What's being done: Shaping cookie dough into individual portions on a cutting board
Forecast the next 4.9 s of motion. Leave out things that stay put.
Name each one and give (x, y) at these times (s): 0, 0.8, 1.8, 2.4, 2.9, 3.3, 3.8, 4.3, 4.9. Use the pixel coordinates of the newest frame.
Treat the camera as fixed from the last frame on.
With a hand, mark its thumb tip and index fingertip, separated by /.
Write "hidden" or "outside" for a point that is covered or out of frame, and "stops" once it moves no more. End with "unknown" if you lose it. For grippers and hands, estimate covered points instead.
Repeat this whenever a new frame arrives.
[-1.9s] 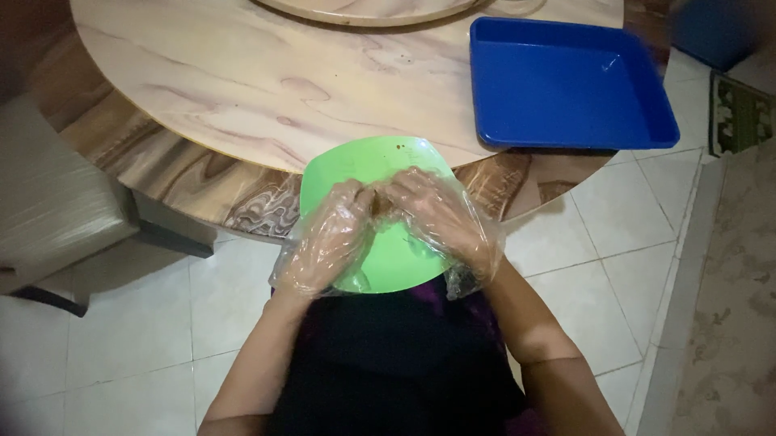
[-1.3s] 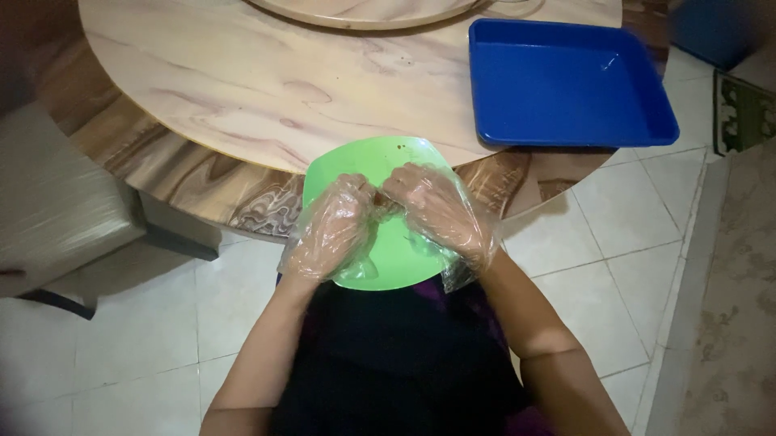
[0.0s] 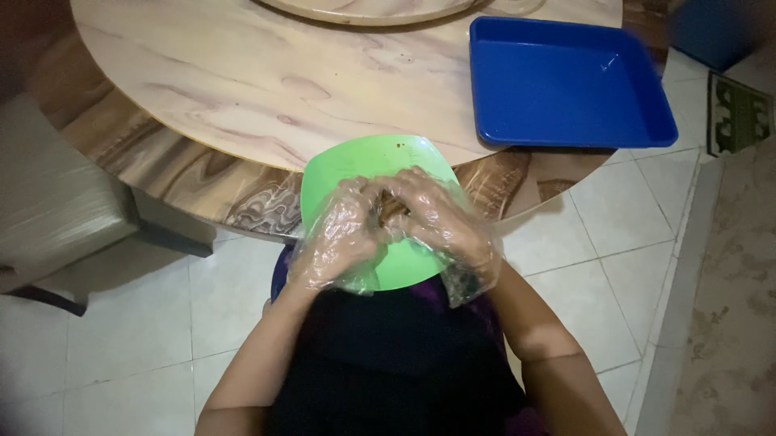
left hand: (395, 230)/(390, 195) (392, 221)/(387, 220) (394, 205)/(381, 195) (382, 220)/(385, 198) (387, 203)/(389, 200) (387, 200)/(384, 205) (382, 207)/(386, 208) (393, 223)/(381, 186) (377, 229)/(388, 198)
right hand: (393, 220)/(373, 182) (407, 207)/(384, 195) (398, 191)/(392, 170) (398, 215)/(392, 189) (403, 200)/(396, 199) (405, 202)/(399, 203) (400, 216)/(395, 201) (397, 240)/(379, 192) (408, 215)/(381, 199)

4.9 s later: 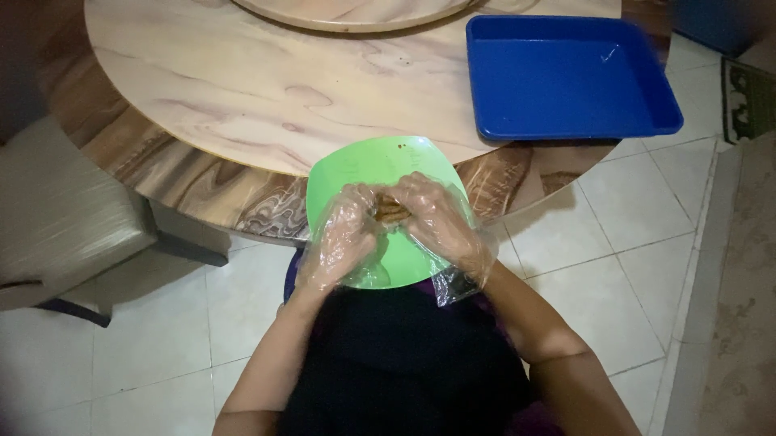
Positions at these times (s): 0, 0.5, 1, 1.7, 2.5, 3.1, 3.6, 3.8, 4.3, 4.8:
left hand: (378, 228)/(388, 198) (389, 211)/(392, 178) (408, 222)/(400, 195) (389, 210)/(392, 219) (382, 186)/(383, 177) (382, 216)/(379, 195) (382, 204)/(383, 200) (386, 202)/(388, 202) (379, 215)/(376, 208) (404, 225)/(390, 209)
right hand: (409, 214)/(381, 199) (394, 216)/(371, 193) (393, 230)/(388, 188) (402, 214)/(400, 208) (394, 190)/(381, 174) (399, 211)/(389, 187) (398, 194)/(399, 197) (400, 188)/(401, 199) (409, 219)/(397, 181) (383, 222)/(379, 185)

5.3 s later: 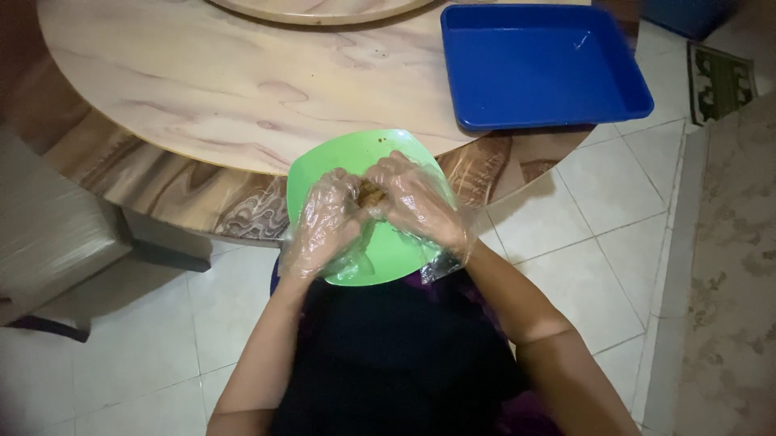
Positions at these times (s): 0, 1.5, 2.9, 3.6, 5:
lump of brown cookie dough: (370, 195) (371, 204) (388, 205) stops
left hand: (376, 209)/(370, 193) (373, 220)/(371, 204) (414, 223)/(378, 169) (397, 225)/(368, 162) (381, 214)/(388, 189)
right hand: (372, 208)/(376, 198) (380, 216)/(363, 184) (380, 244)/(364, 190) (384, 228)/(369, 183) (435, 251)/(431, 200)

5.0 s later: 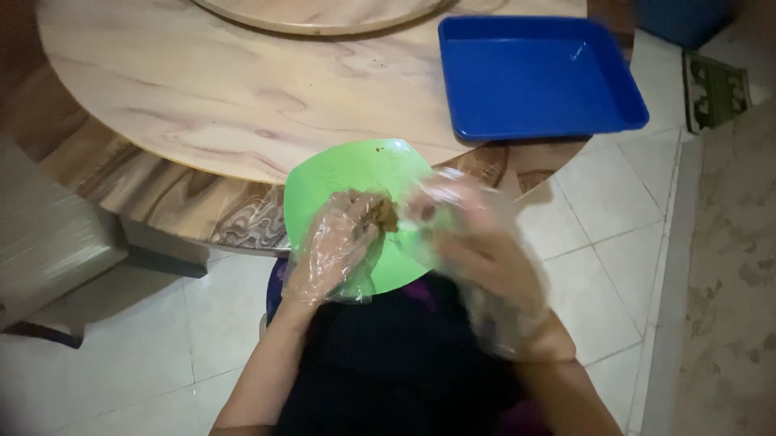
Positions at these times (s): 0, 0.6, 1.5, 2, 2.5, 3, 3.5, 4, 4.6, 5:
lump of brown cookie dough: (382, 213) (366, 215) (358, 204) (364, 210) (363, 215) (363, 205) (363, 205) (361, 209) (362, 203) (364, 201)
left hand: (376, 223)/(383, 198) (356, 215)/(361, 205) (368, 213)/(349, 189) (358, 207)/(361, 203) (354, 238)/(353, 199) (362, 212)/(357, 198) (348, 204)/(349, 205) (354, 210)/(354, 193) (360, 221)/(360, 201) (358, 207)/(360, 212)
right hand: (429, 264)/(425, 213) (374, 227)/(352, 198) (360, 205)/(357, 189) (366, 198)/(358, 192) (372, 241)/(358, 198) (373, 207)/(364, 193) (376, 203)/(370, 206) (376, 192)/(366, 187) (365, 204)/(361, 201) (367, 197)/(368, 209)

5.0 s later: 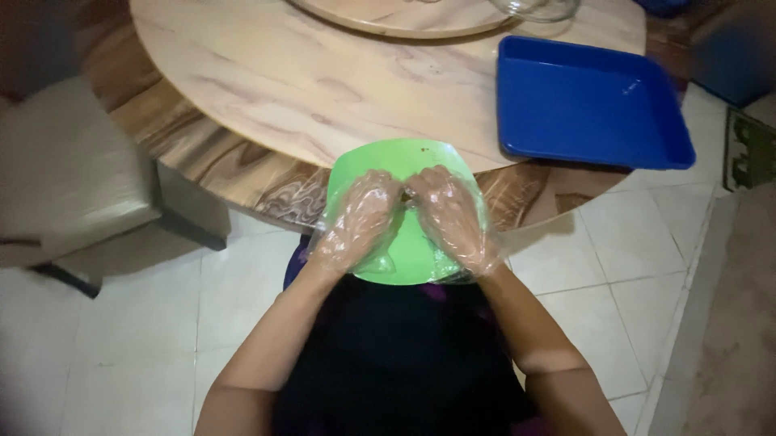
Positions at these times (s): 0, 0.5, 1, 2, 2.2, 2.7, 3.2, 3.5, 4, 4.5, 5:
lump of brown cookie dough: (406, 195) (417, 201) (411, 205) (420, 200) (424, 198) (406, 212) (408, 204) (406, 200) (415, 197) stops
left hand: (399, 200)/(399, 205) (391, 201)/(397, 204) (406, 226)/(403, 215) (411, 212)/(401, 195) (413, 200)/(409, 186) (410, 225)/(410, 215) (390, 217)/(399, 210) (383, 215)/(403, 205) (416, 193)/(411, 194) (402, 210)/(403, 196) (401, 209)/(401, 203)
right hand: (411, 191)/(410, 203) (430, 214)/(413, 177) (406, 218)/(399, 189) (413, 201)/(400, 181) (413, 209)/(401, 177) (421, 220)/(400, 192) (410, 202)/(401, 189) (414, 200)/(403, 185) (425, 215)/(414, 180) (418, 204)/(427, 197) (421, 200)/(425, 195)

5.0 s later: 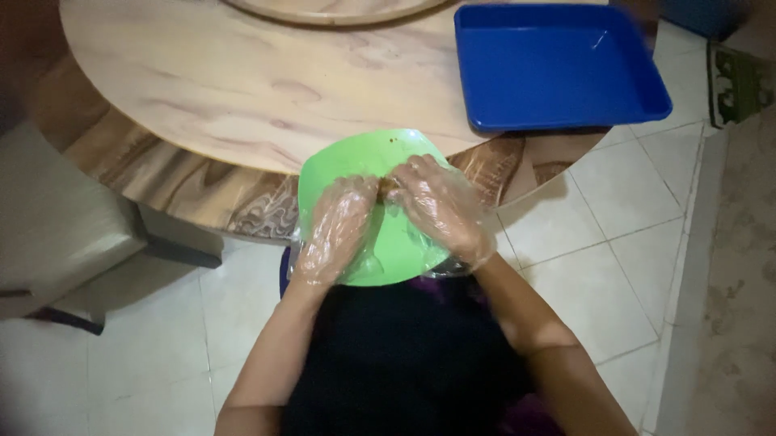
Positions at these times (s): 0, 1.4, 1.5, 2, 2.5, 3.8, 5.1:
lump of brown cookie dough: (384, 189) (372, 183) (371, 186) (372, 184) (365, 187) (358, 178) (390, 181)
left hand: (376, 203)/(375, 197) (380, 205)/(381, 172) (384, 203)/(388, 184) (360, 195)/(362, 194) (355, 254)/(337, 192) (349, 200)/(346, 165) (391, 193)/(386, 188)
right hand: (391, 192)/(395, 186) (368, 205)/(358, 161) (367, 205)/(362, 171) (385, 181)/(375, 185) (384, 178)/(370, 160) (383, 189)/(358, 166) (392, 191)/(386, 161)

